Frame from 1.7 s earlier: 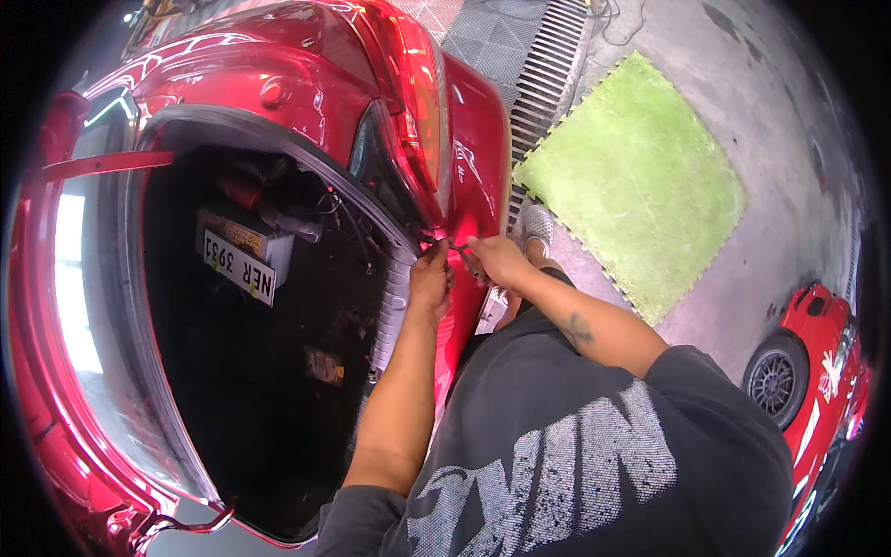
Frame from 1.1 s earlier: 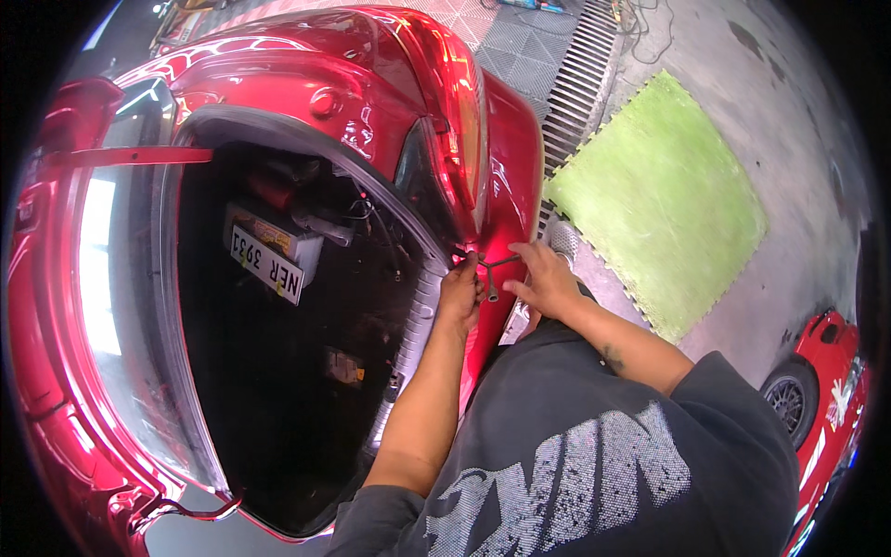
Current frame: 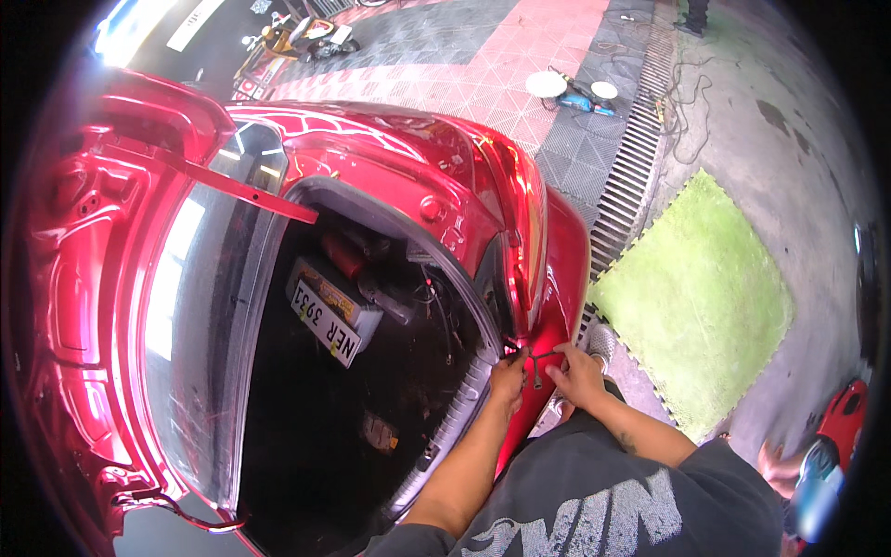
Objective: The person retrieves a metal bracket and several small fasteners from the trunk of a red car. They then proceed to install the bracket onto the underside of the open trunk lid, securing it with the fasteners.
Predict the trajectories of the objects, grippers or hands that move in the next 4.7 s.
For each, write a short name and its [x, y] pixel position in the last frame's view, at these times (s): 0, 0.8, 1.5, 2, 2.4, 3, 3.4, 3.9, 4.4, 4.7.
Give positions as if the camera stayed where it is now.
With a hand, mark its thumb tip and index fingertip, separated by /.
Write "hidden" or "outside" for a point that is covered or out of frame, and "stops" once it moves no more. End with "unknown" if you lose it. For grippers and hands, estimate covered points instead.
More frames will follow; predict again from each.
Y-shaped socket wrench: [536, 361] [540, 355] [552, 349] [548, 359] [560, 348] [565, 343] [557, 344] [562, 347] stops
left hand: [525, 349]/[529, 354] [530, 343]/[531, 352] [537, 337]/[546, 346] [532, 340]/[539, 345] [537, 335]/[542, 344] [541, 330]/[545, 336] stops
right hand: [547, 366]/[558, 355] [541, 357]/[548, 363] [554, 344]/[553, 355] [552, 338]/[542, 360] [554, 345]/[555, 349] [560, 333]/[561, 345] [556, 357]/[554, 334] [559, 353]/[562, 336] [557, 357]/[563, 349] [568, 324]/[557, 348]

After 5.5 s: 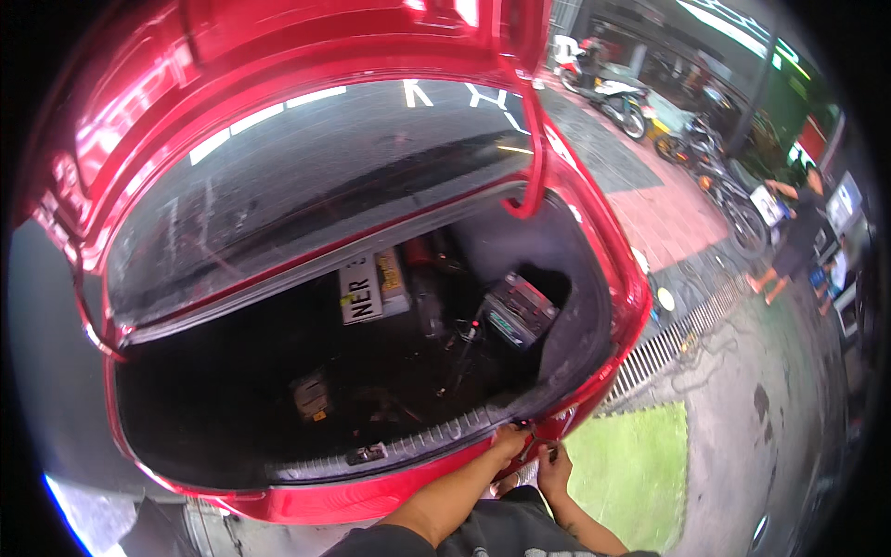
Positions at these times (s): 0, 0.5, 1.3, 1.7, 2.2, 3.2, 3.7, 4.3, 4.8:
Y-shaped socket wrench: [543, 446] [522, 449] [513, 443] [517, 443] [536, 442] [547, 445] [545, 447] [545, 444] [537, 448]
right hand: [540, 447]/[547, 445] [535, 432]/[519, 442] [523, 434]/[511, 444] [529, 431]/[516, 442] [529, 441]/[537, 437] [545, 445]/[545, 443] [544, 442]/[542, 445] [539, 451]/[550, 446] [548, 432]/[531, 441]

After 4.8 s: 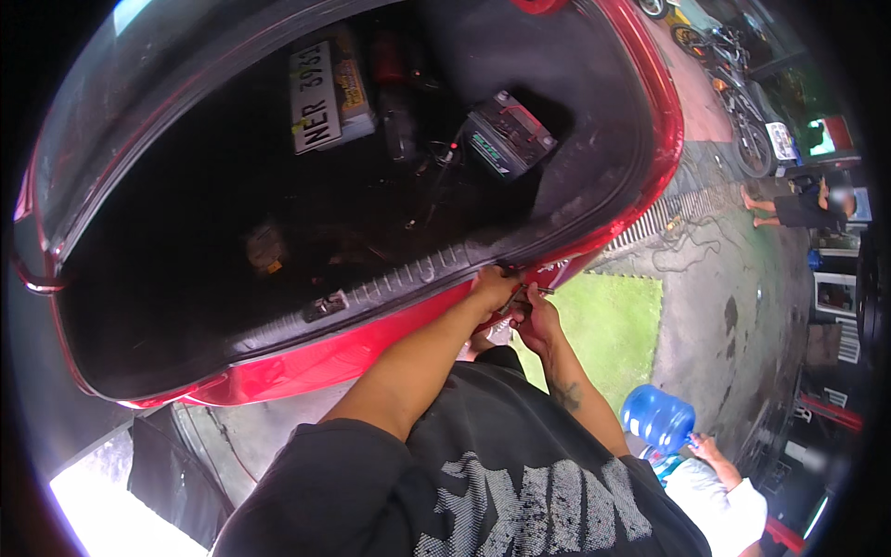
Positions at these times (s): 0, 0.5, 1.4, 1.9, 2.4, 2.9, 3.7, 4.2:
Y-shaped socket wrench: [521, 299] [515, 302] [511, 289] [511, 287] [525, 312] [537, 335] [390, 188] hidden
left hand: [526, 273]/[516, 284] [524, 274]/[512, 284] [507, 268]/[500, 283] [508, 266]/[500, 282] [521, 297]/[516, 303] [314, 355]/[320, 373] [258, 307]/[254, 319] [269, 310]/[264, 309]
right hand: [534, 282]/[515, 291] [525, 279]/[516, 289] [506, 288]/[513, 282] [514, 287]/[506, 289] [529, 314]/[518, 315] [534, 332]/[530, 335] [386, 188]/[382, 181] [432, 212]/[429, 194]

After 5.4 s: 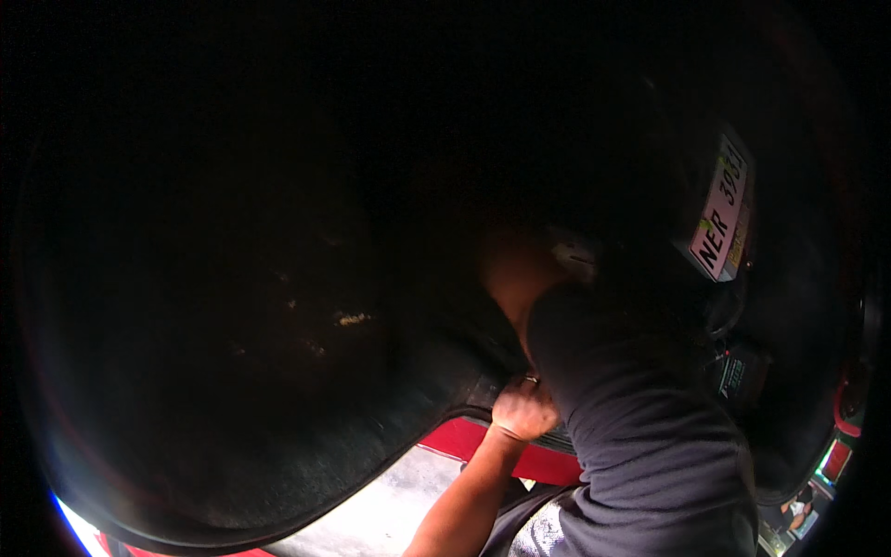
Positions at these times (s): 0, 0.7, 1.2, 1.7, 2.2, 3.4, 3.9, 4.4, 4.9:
bunch of chrome letter badges: [625, 362] [625, 362] [625, 362] [625, 362] [625, 362] [625, 362] [625, 362] [625, 362] [609, 307]
clear plastic packet with yellow label: [574, 255] [574, 255] [574, 255] [574, 255] [574, 255] [615, 274] [579, 257] [630, 294] [630, 294]
left hand: [563, 399]/[564, 379] [556, 401]/[557, 378] [557, 387]/[554, 386] [524, 357]/[508, 371] [536, 360]/[544, 340] [568, 304]/[580, 278] [495, 253]/[504, 237] [465, 208]/[473, 189] [603, 296]/[605, 293]
right hand: [408, 177]/[416, 162] [380, 281]/[381, 262] [568, 263]/[560, 261] [687, 400]/[685, 407] [690, 408]/[687, 421] [681, 405]/[681, 414] stops

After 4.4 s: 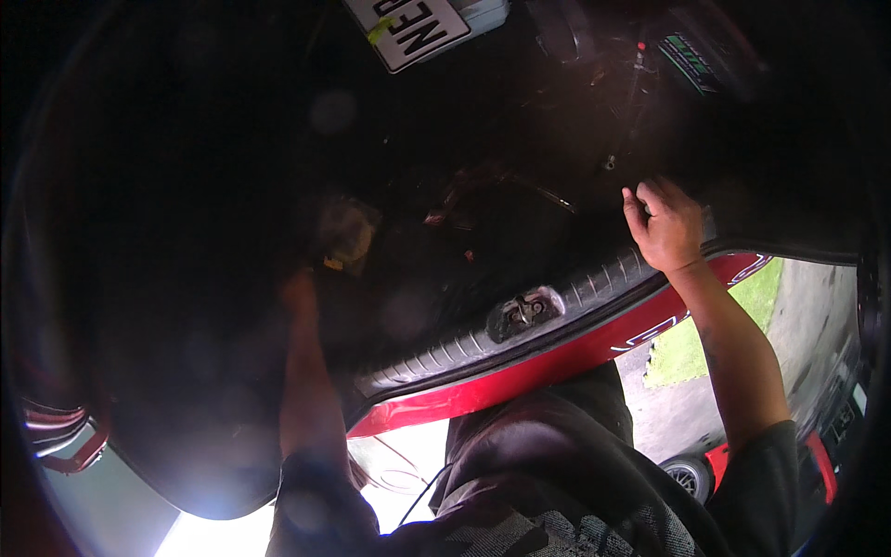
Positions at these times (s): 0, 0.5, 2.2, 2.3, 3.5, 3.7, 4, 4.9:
chrome three-diamond Mitsubishi emblem: [448, 210] [448, 210] [448, 210] [448, 210] [463, 207] [468, 200] [471, 195] [612, 386]
bunch of chrome letter badges: [479, 180] [424, 202] [371, 176] [372, 177] [391, 192] [400, 190] [401, 181] [528, 352]
left hand: [300, 263]/[290, 250] [407, 203]/[418, 191] [385, 191]/[391, 181] [401, 196]/[397, 187] [446, 210]/[431, 194] [455, 206]/[440, 192] [459, 199]/[444, 187] [622, 430]/[604, 335]
right hand: [631, 192]/[644, 200] [634, 191]/[645, 198] [634, 191]/[645, 198] [634, 192]/[645, 197] [632, 189]/[644, 196] [631, 190]/[642, 196] [630, 190]/[641, 196] [666, 254]/[662, 252]

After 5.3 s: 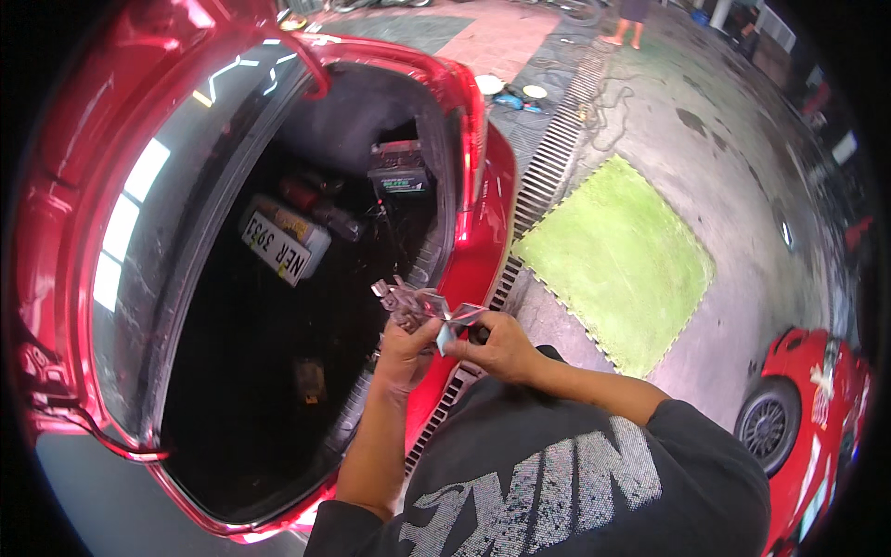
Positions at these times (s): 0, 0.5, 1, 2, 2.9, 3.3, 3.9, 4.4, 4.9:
Y-shaped socket wrench: [477, 334] [583, 399] [626, 384] hidden hidden [697, 381] [702, 387] [712, 386] [720, 360]
chrome three-diamond Mitsubishi emblem: [450, 322] [574, 380] [632, 366] [722, 349] [664, 355] [671, 233] [766, 236] [747, 297] [686, 292]
bunch of chrome letter badges: [401, 302] [419, 372] [477, 366] [669, 304] [659, 328] [647, 220] [753, 226] [737, 287] [673, 289]
left hand: [431, 314]/[425, 290] [407, 347]/[433, 359] [470, 358]/[482, 358] [678, 306]/[673, 297] [669, 345]/[665, 335] [671, 248]/[654, 217] [765, 250]/[758, 228] [750, 303]/[742, 291] [687, 306]/[679, 287]
right hand: [453, 343]/[457, 339] [566, 397]/[559, 399] [629, 385]/[620, 389] [727, 356]/[718, 363] [680, 373]/[681, 366] [690, 367]/[692, 363] [696, 374]/[699, 369] [706, 375]/[706, 369] [741, 346]/[727, 339]

